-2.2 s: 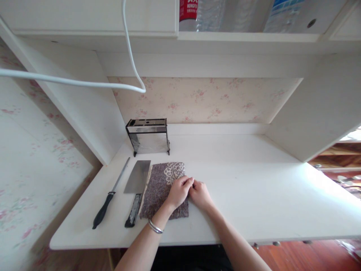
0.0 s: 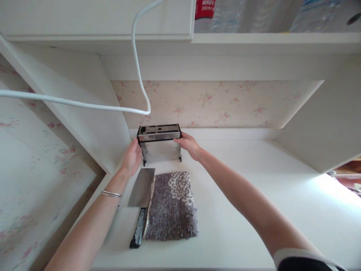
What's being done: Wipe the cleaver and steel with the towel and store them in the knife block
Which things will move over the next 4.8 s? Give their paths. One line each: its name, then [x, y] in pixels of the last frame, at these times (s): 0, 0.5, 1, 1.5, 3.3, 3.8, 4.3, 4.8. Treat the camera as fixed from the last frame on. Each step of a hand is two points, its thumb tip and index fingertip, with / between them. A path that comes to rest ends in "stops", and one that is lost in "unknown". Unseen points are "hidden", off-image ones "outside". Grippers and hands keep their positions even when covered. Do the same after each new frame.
metal knife block: [161, 143] [198, 133] [205, 136] [205, 139] stops
black-handled cleaver: [141, 198] [141, 198] [141, 198] [141, 198] [218, 232] [214, 237] [179, 237] [203, 215]
brown patterned towel: [171, 206] [171, 206] [171, 206] [171, 206] hidden [243, 205] [259, 202] [208, 230]
left hand: [138, 138]/[145, 135] [176, 128]/[184, 126] [189, 129]/[193, 128] [165, 191]/[165, 189] outside/[212, 254] outside/[202, 260] outside/[180, 251] [180, 257]/[197, 264]
right hand: [175, 139]/[173, 134] [213, 133]/[212, 127] unknown

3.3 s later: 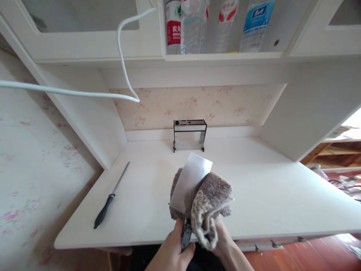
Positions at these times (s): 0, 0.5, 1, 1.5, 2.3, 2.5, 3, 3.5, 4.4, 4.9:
black-handled cleaver: [187, 193] [189, 204] [155, 188] [176, 180] [170, 182] [181, 177] [184, 201] [166, 189] [183, 203] [182, 177]
brown patterned towel: hidden [211, 178] [222, 175] [183, 197] [201, 189] [186, 194] [204, 170] [200, 183] [208, 165] [199, 192]
left hand: [192, 243]/[190, 222] [181, 246]/[184, 231] [150, 226]/[161, 214] [162, 220]/[175, 226] [169, 211]/[171, 209] [180, 221]/[182, 219] [177, 233]/[180, 223] [150, 220]/[162, 223] [161, 218]/[171, 230] [178, 207]/[178, 202]

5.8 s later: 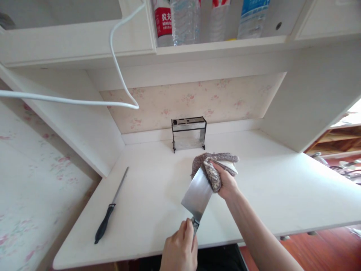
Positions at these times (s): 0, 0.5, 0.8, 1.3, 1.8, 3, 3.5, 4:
black-handled cleaver: [197, 199] [200, 190] [199, 184] [204, 184] [209, 186] [201, 189] stops
brown patterned towel: [214, 167] [246, 178] [253, 188] [252, 189] [251, 190] [136, 202] [108, 212] [101, 211]
black-handled honing steel: [112, 205] [112, 205] [112, 205] [112, 205] [112, 205] [112, 205] [131, 199] [153, 192]
left hand: [191, 235]/[194, 220] [202, 214]/[202, 211] [203, 203]/[202, 203] [209, 201]/[206, 201] [222, 203]/[219, 204] [131, 211]/[124, 195] [100, 224]/[100, 207] [104, 225]/[91, 208]
right hand: [211, 161]/[212, 160] [251, 174]/[249, 170] [259, 188]/[256, 184] stops

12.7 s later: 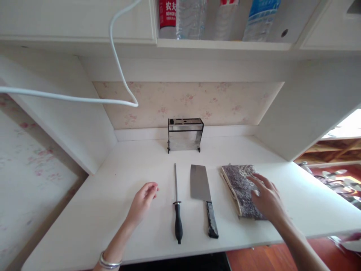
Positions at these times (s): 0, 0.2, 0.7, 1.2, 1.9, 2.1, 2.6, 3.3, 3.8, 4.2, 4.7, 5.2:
black-handled cleaver: [202, 191] [202, 191] [202, 191] [202, 191] [202, 191] [202, 191] [202, 191] [202, 191] [202, 190] [214, 161] [208, 104] [201, 103]
left hand: [157, 187]/[158, 187] [165, 185]/[161, 192] [164, 185]/[157, 194] [162, 184]/[154, 193] [162, 184]/[156, 194] [163, 184]/[156, 194] [162, 184]/[156, 194] [162, 183]/[154, 193] [159, 180]/[152, 190] [161, 180]/[154, 190] stops
right hand: [252, 190]/[244, 179] [206, 192]/[204, 190] [179, 208]/[187, 221] [177, 213]/[185, 225] [176, 213]/[184, 226] [176, 213]/[185, 226] [176, 213]/[183, 226] [227, 209]/[215, 199] [221, 216]/[210, 216] [221, 158]/[222, 160] [218, 92]/[220, 93] [207, 87]/[210, 90]

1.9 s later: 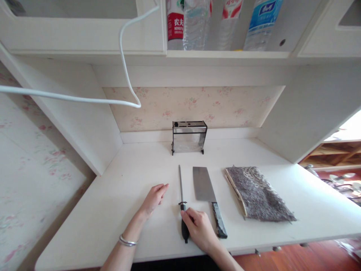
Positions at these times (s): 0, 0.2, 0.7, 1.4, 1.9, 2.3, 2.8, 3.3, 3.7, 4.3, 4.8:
black-handled cleaver: [205, 193] [205, 193] [205, 193] [205, 193] [207, 190] [219, 161] [212, 107] [204, 107] [203, 106] [200, 110] [198, 128]
right hand: [183, 213]/[191, 226] [183, 212]/[192, 225] [183, 212]/[190, 226] [233, 208]/[221, 199] [227, 216]/[216, 216] [226, 158]/[227, 161] [221, 96]/[223, 97] [211, 92]/[214, 95] [208, 91]/[211, 93] [203, 95]/[207, 98] [196, 118]/[199, 121]

